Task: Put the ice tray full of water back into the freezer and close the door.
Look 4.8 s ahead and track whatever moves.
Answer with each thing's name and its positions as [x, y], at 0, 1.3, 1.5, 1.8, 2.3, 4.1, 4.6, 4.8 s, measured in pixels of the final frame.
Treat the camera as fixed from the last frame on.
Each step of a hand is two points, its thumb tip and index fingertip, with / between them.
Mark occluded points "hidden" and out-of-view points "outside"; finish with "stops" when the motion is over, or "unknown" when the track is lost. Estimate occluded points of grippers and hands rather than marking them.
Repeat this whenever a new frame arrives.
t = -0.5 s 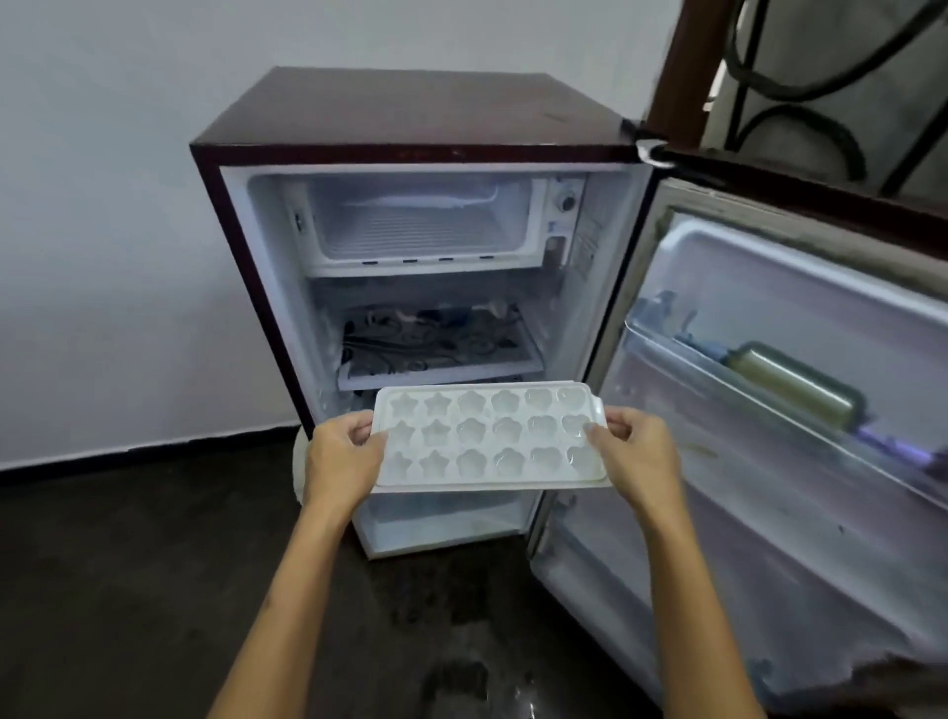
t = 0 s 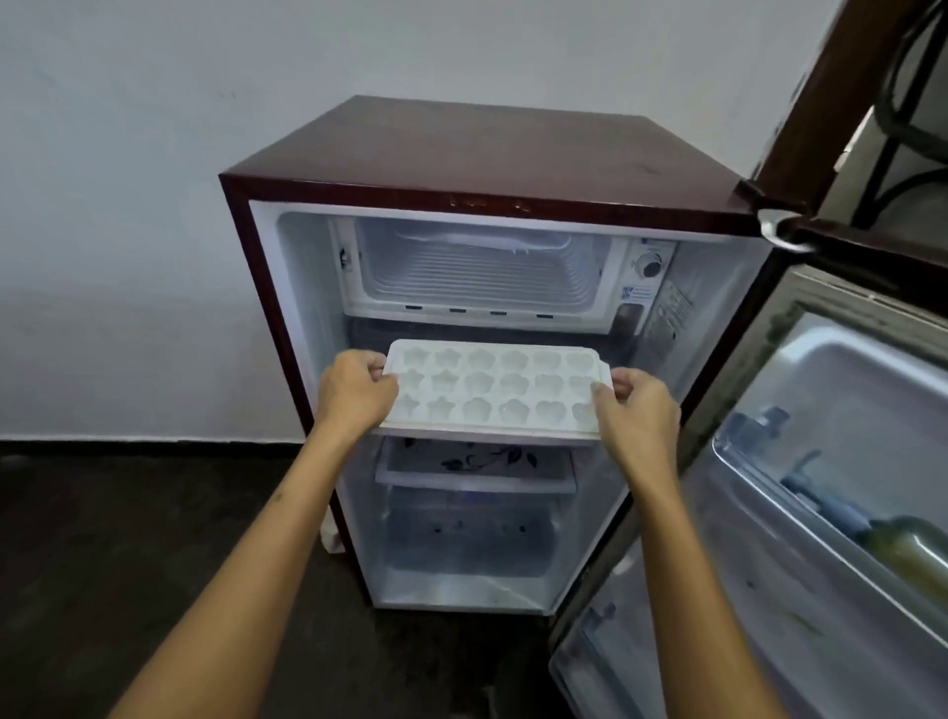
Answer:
white ice tray: [495, 388] [487, 273] stops
maroon refrigerator door: [800, 511] [800, 511] [800, 511] [800, 511] [800, 511] outside hidden hidden
left hand: [386, 380]/[391, 374] [427, 259]/[415, 255] [435, 256]/[427, 253] [455, 312]/[453, 328] [472, 483]/[464, 459] unknown
right hand: [603, 381]/[605, 375] [556, 267]/[555, 271] [554, 255]/[556, 262] [555, 291]/[565, 288] [564, 463]/[574, 433] unknown

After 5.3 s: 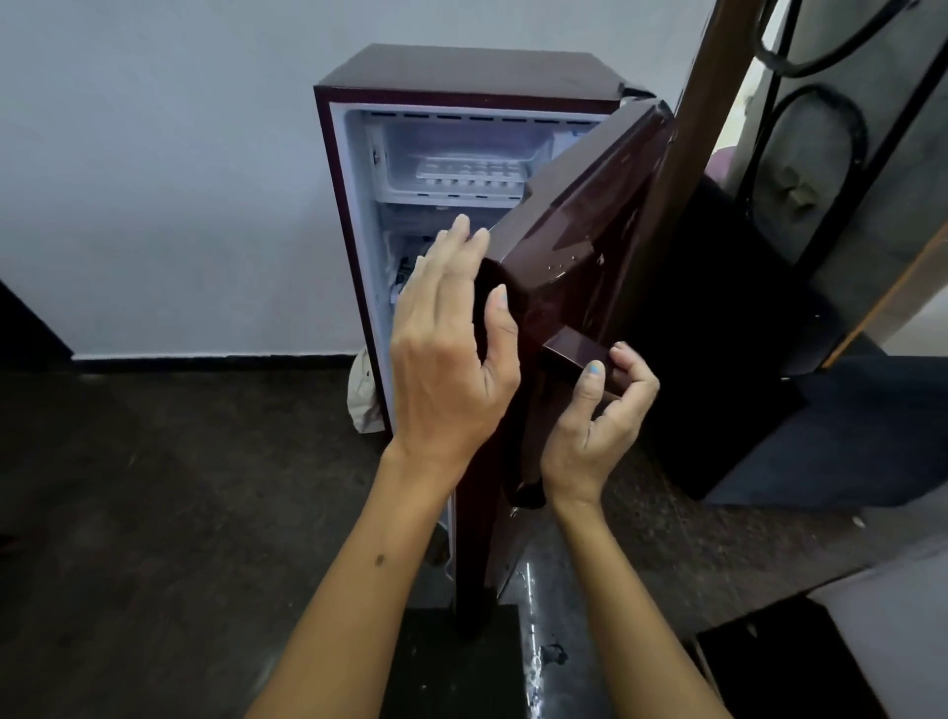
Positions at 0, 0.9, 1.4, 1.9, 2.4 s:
maroon refrigerator door: [555, 326] [454, 264] [435, 229] [421, 210] [417, 205]
left hand: [489, 284]/[474, 234] [350, 201]/[343, 150] [325, 157]/[316, 120] [327, 132]/[321, 98] [330, 126]/[326, 93]
right hand: [602, 367]/[614, 351] [363, 279]/[394, 285] [328, 239]/[363, 248] [319, 208]/[359, 218] [320, 197]/[362, 209]

